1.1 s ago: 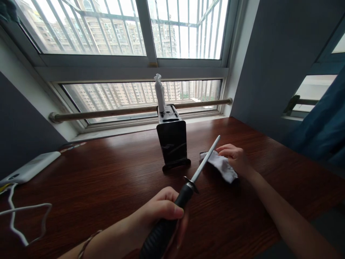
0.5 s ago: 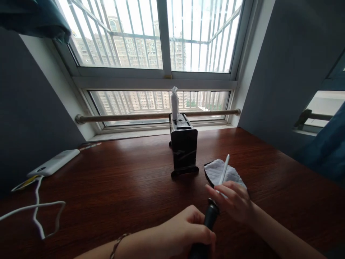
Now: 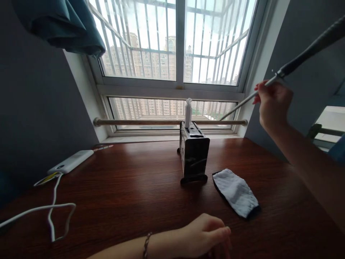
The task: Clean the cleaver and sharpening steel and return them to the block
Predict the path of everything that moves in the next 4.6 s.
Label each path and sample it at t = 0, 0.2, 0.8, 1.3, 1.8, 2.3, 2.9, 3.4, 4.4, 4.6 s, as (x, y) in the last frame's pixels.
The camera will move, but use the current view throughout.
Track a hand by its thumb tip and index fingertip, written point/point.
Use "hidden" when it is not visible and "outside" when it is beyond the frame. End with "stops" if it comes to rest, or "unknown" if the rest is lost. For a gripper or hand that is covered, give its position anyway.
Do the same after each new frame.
black-handled sharpening steel: (281, 73) (238, 60) (206, 81) (200, 82) (197, 105) (196, 113) (193, 117) (195, 119) stops
light grey cloth with dark edge: (236, 192) (236, 192) (236, 192) (236, 192) (236, 192) (236, 192) (236, 192) (236, 192) (201, 221) (230, 212)
left hand: (231, 225)/(228, 249) (222, 214)/(220, 234) (223, 218)/(220, 238) (224, 220)/(220, 239) (224, 222)/(220, 239) (225, 223)/(220, 240) (223, 220)/(220, 241) (224, 220)/(220, 241) outside/(242, 235) outside/(240, 224)
right hand: (258, 87)/(253, 87) (226, 70)/(223, 75) (199, 89)/(199, 93) (194, 93)/(196, 93) (192, 113)/(193, 107) (191, 122)/(192, 118) (187, 126)/(196, 122) (187, 127)/(196, 126) outside/(191, 241) (226, 236)/(214, 206)

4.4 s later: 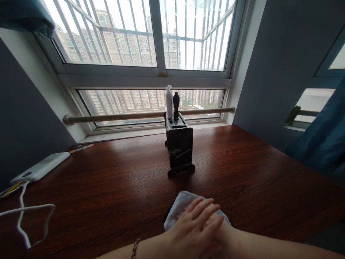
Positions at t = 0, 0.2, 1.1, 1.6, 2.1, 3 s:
black-handled sharpening steel: (176, 112) (176, 112) (176, 112) (176, 112) (208, 108) (240, 105)
light grey cloth with dark edge: (190, 209) (215, 198) (257, 200) (259, 203) (259, 203) (258, 199)
black and steel knife block: (180, 145) (180, 145) (180, 145) (182, 144) (211, 135) (237, 132)
left hand: (219, 248)/(224, 219) (218, 256)/(223, 209) (182, 172)/(165, 158) (189, 168)/(174, 150) (225, 162)/(202, 146) (221, 184)/(216, 159)
right hand: (196, 252)/(180, 229) (211, 221)/(200, 194) (237, 197)/(230, 176) (187, 159)/(186, 150) (216, 147)/(216, 143) (239, 188)/(234, 173)

